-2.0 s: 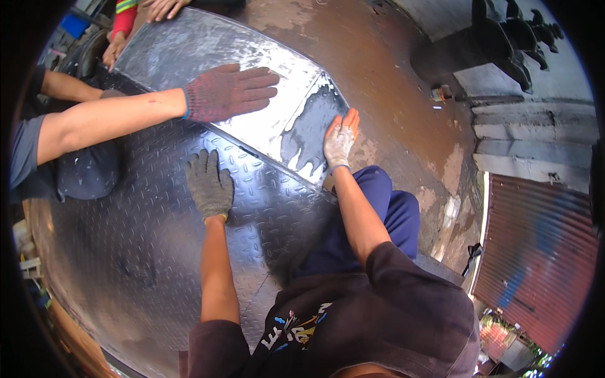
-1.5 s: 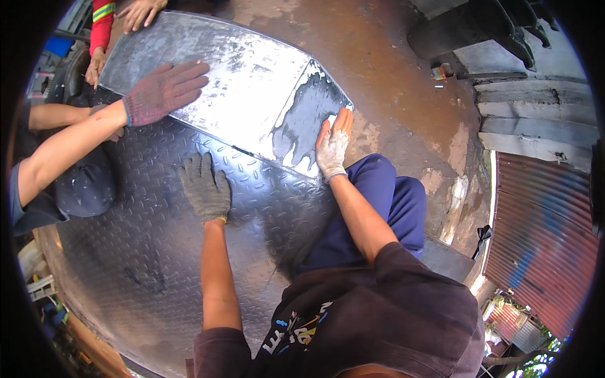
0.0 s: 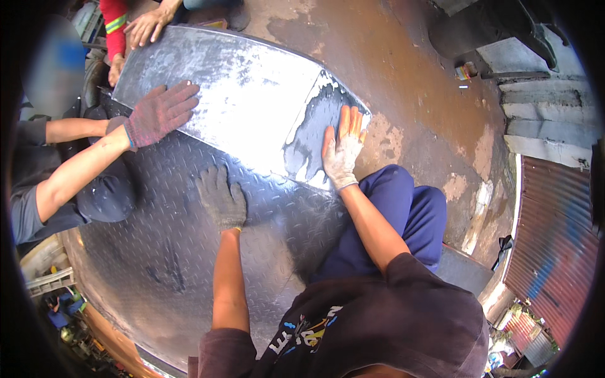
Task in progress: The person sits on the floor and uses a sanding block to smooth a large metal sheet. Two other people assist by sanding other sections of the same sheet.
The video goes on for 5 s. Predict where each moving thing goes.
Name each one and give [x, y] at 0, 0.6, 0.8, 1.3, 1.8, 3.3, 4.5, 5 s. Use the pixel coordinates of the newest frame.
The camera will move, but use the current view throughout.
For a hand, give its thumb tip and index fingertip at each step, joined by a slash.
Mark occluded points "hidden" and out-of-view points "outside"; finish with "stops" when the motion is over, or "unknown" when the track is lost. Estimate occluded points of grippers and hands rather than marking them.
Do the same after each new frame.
right hand: [332, 126]/[352, 107] [349, 124]/[363, 106] [347, 124]/[359, 107] [334, 120]/[357, 108] [296, 110]/[320, 79] [352, 119]/[371, 107] [335, 135]/[356, 123] [347, 121]/[367, 108]

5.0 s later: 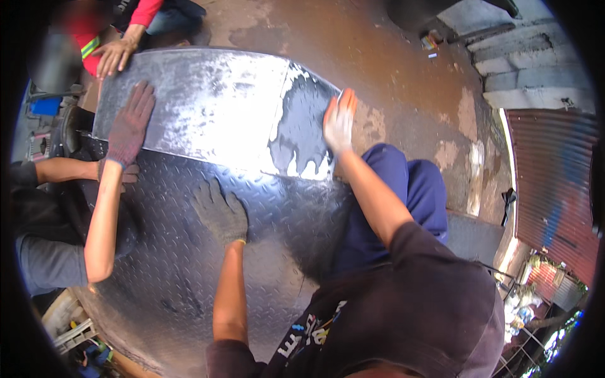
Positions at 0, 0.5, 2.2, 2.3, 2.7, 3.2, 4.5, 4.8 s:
small pale sanding pad: hidden hidden hidden hidden hidden [334, 128] [338, 139] [345, 114]
left hand: [230, 196]/[212, 182] [228, 198]/[210, 185] [228, 203]/[211, 190] [228, 205]/[211, 192] [229, 199]/[209, 187] [223, 218]/[203, 200] [219, 230]/[201, 215] [220, 231]/[202, 216]
right hand: [323, 112]/[339, 95] [318, 127]/[332, 113] [321, 132]/[336, 116] [323, 126]/[336, 111] [324, 130]/[332, 116] [308, 145]/[330, 126] [308, 157]/[331, 141] [312, 141]/[334, 122]

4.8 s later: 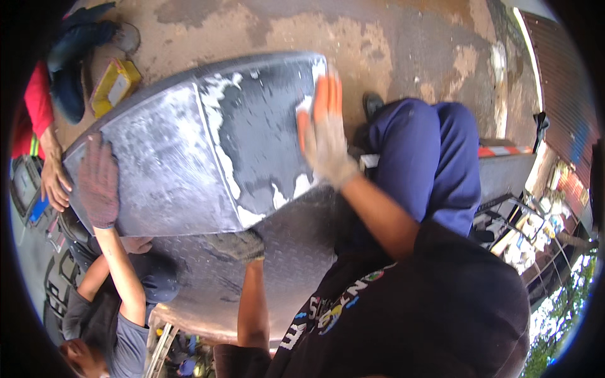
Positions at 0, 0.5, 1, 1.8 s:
small pale sanding pad: [330, 72] [280, 133] [270, 136] [295, 36]
left hand: [241, 234]/[219, 231] [238, 221]/[211, 215] [241, 215]/[220, 207] [231, 206]/[211, 201]
right hand: [298, 121]/[318, 90] [262, 196]/[269, 148] [272, 183]/[267, 141] [290, 68]/[295, 30]

